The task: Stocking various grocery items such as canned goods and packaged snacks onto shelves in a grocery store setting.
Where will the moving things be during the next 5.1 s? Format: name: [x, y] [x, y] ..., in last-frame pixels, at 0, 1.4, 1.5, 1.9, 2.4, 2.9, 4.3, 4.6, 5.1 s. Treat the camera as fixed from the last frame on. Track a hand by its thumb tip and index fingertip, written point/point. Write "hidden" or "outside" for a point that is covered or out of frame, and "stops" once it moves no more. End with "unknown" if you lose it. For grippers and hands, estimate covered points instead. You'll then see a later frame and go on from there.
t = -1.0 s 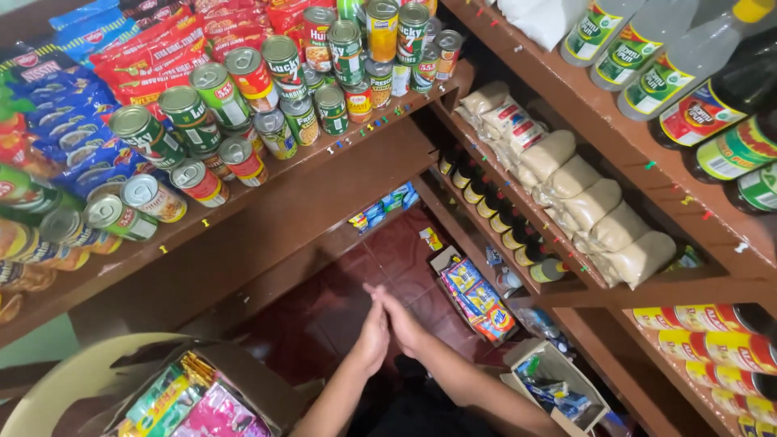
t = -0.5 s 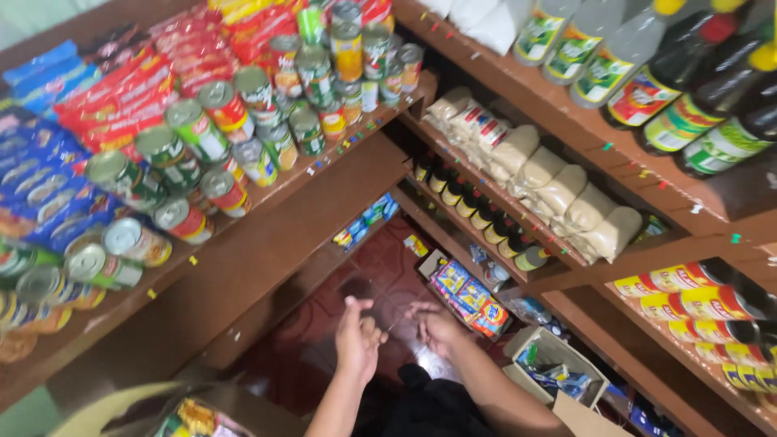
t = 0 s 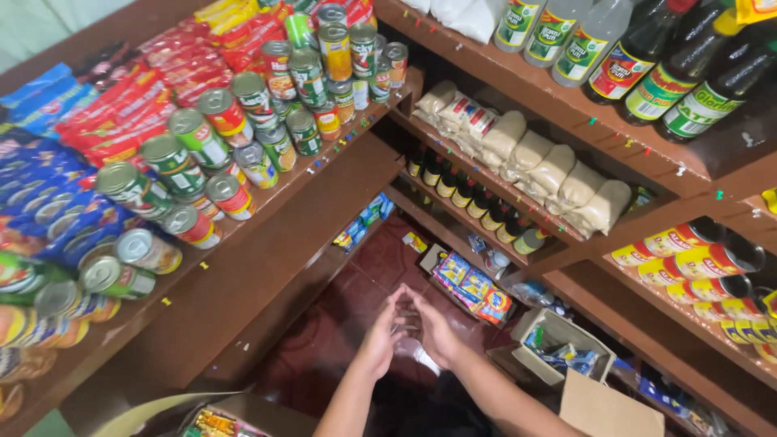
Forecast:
left hand: [389, 301]/[404, 293] outside outside outside outside outside outside outside outside
right hand: [418, 299]/[400, 292] outside outside outside outside outside outside outside outside

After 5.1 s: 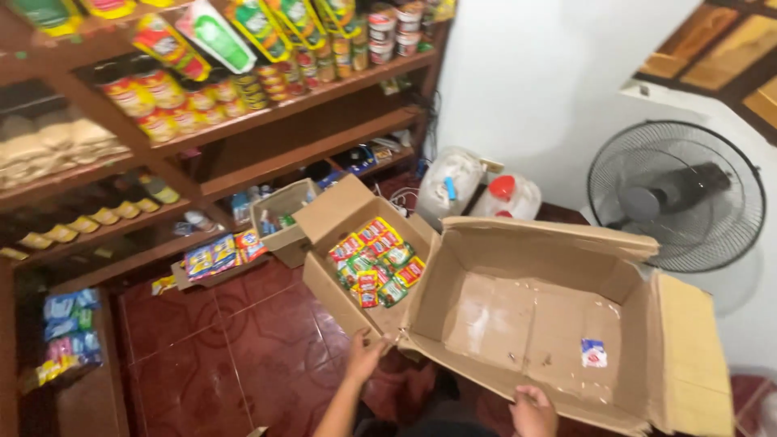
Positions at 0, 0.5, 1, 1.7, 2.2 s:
large, nearly empty cardboard box with torn flaps: [540, 324] [448, 307] [283, 338] [160, 427] [173, 402]
left hand: [387, 336]/[368, 327] [348, 349]/[338, 335] outside/[211, 434] outside outside
right hand: [516, 390]/[515, 387] [499, 380]/[494, 381] [370, 342]/[366, 336] [256, 367]/[252, 337] [248, 333]/[239, 284]

